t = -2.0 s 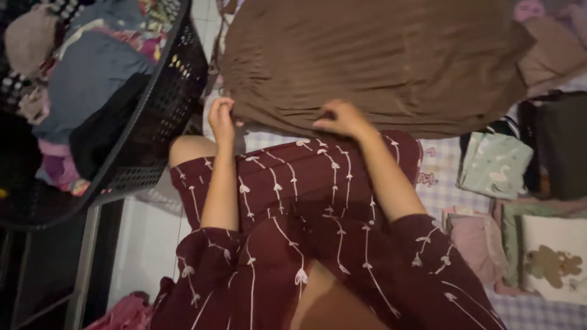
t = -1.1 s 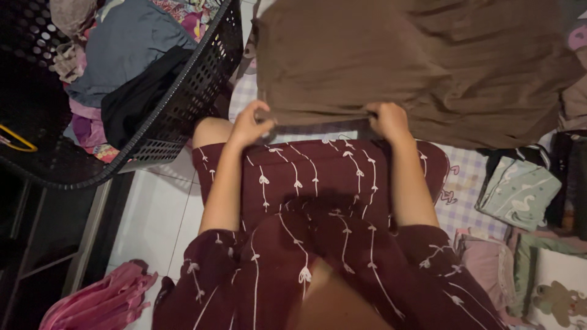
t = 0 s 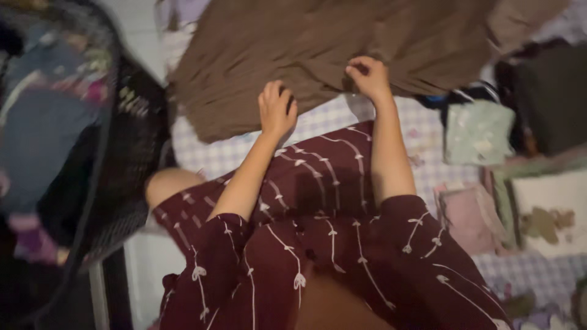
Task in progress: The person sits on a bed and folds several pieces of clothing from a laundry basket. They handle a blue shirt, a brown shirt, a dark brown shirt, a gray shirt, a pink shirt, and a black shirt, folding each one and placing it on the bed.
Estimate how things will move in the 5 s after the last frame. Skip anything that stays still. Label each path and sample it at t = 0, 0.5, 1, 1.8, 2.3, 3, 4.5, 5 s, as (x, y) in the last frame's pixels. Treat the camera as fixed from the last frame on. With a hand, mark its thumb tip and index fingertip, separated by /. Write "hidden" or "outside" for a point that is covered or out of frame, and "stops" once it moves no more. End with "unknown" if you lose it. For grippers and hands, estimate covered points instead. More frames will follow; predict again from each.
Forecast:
brown skirt: (330, 48) (340, 48) (327, 25) (319, 26) (358, 38) (352, 63) (338, 78) (336, 76)
left hand: (294, 104)/(289, 94) (382, 100)/(393, 80) (387, 37)/(385, 31) (365, 91)/(363, 64) (362, 106)/(385, 84) (262, 107)/(258, 100) (186, 128)/(179, 122) (189, 129)/(186, 117)
right hand: (351, 71)/(353, 65) (484, 80)/(473, 94) outside outside (585, 32)/outside (476, 91)/(497, 100) (238, 135)/(240, 120) (261, 56)/(244, 43)

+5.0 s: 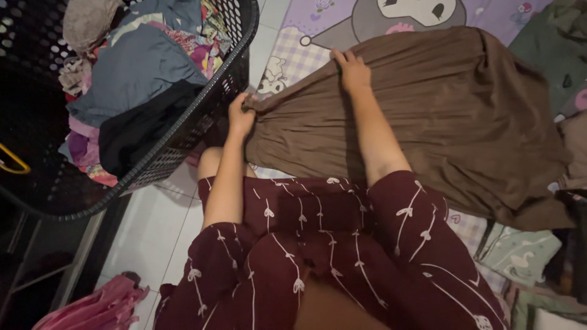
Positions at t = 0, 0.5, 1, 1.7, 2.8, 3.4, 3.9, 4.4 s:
brown skirt: (413, 115) (432, 125) (439, 133) (446, 114) (421, 127) (416, 125) (403, 125) (413, 127)
left hand: (252, 110)/(254, 99) (242, 116)/(245, 114) (242, 116)/(247, 111) (396, 106)/(384, 94) (419, 170)/(436, 165) (416, 155)/(428, 150) (393, 129)/(395, 114) (402, 128)/(407, 113)
right hand: (346, 67)/(336, 50) (384, 124)/(389, 110) (373, 140)/(377, 129) (412, 30)/(436, 12) (551, 203)/(552, 189) (586, 197)/(585, 190) (535, 155)/(563, 171) (557, 167)/(585, 170)

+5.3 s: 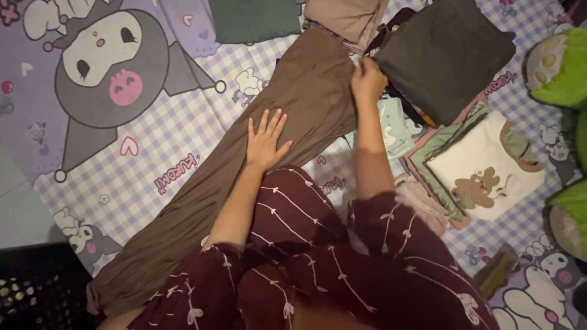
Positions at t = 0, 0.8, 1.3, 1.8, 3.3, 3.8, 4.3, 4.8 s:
brown skirt: (248, 151) (251, 161) (234, 153) (231, 160) (241, 132) (250, 122) (253, 118) (204, 148)
left hand: (290, 144)/(284, 114) (313, 136)/(304, 105) (192, 192)/(183, 176) (129, 246)/(103, 260) (268, 99)/(238, 72) (237, 123)/(233, 117) (187, 152)/(169, 157) (125, 174)/(110, 175)
right hand: (355, 68)/(358, 60) (335, 89)/(341, 83) (183, 196)/(180, 188) (155, 273)/(122, 241) (262, 105)/(265, 92) (286, 112)/(304, 95) (200, 191)/(206, 170) (166, 211)/(157, 194)

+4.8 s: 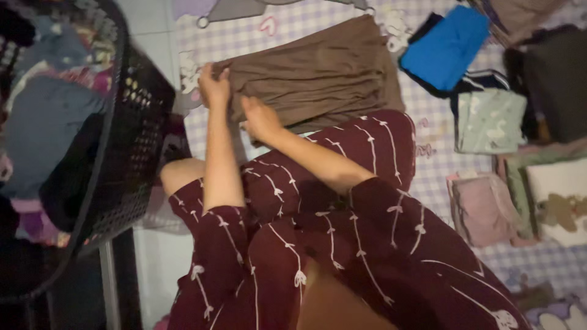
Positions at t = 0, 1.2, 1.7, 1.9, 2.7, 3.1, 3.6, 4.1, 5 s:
brown skirt: (307, 81) (265, 85) (283, 72) (295, 62) (303, 69) (300, 62) (293, 50) (305, 57) outside
left hand: (226, 69)/(213, 63) (196, 112)/(186, 113) (267, 69)/(240, 43) (328, 68)/(311, 33) (295, 77)/(270, 54) (271, 71)/(261, 59) (270, 92)/(284, 103) (283, 95)/(291, 87) outside
right hand: (247, 123)/(247, 104) (225, 112)/(225, 92) (266, 67)/(269, 48) (329, 46)/(337, 37) (313, 57)/(351, 42) (321, 53)/(333, 44) (297, 92)/(285, 55) (314, 81)/(299, 58) outside

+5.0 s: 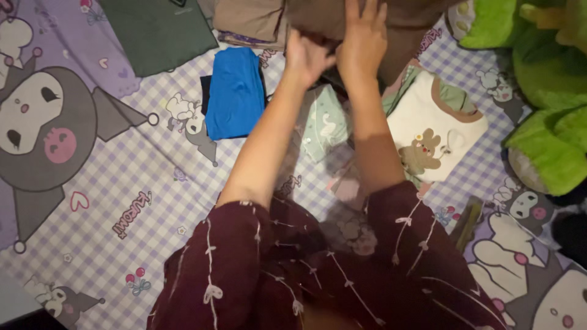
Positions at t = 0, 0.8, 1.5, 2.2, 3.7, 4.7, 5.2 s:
brown skirt: (367, 23) (303, 119) stops
blue-gray underwear: outside outside outside outside (60, 297) (142, 230) (142, 239)
left hand: (303, 25)/(323, 18) (220, 118)/(225, 101) outside outside outside (120, 316)/(111, 316) (70, 302)/(78, 287)
right hand: (352, 39)/outside (230, 113)/(223, 97) outside outside (77, 252)/(61, 255) (192, 206)/(189, 200) (185, 206)/(181, 201)

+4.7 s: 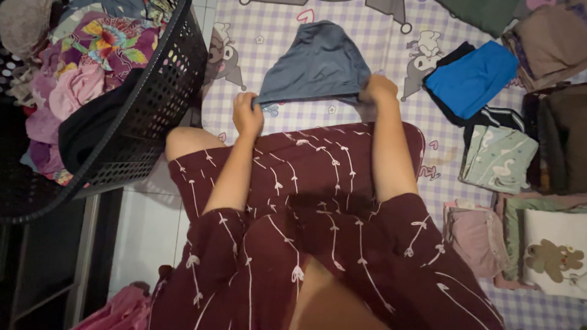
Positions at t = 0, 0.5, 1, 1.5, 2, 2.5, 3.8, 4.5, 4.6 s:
blue-gray underwear: (314, 69) (308, 75) (279, 88) (292, 94) (307, 92) (312, 102) (310, 87) (300, 85) (300, 84)
left hand: (257, 103)/(255, 96) (269, 56)/(286, 54) (262, 46)/(283, 45) (253, 60)/(261, 54) (263, 93)/(254, 85) (244, 65)/(232, 72) (278, 72)/(265, 42) (294, 106)/(293, 75) (296, 104)/(292, 74)
right hand: (363, 95)/(364, 88) (357, 89)/(357, 83) (297, 95)/(276, 97) (332, 122)/(329, 116) (356, 92)/(359, 87) (387, 95)/(385, 82) (355, 69)/(364, 52) (295, 109)/(308, 70) (295, 110)/(310, 70)

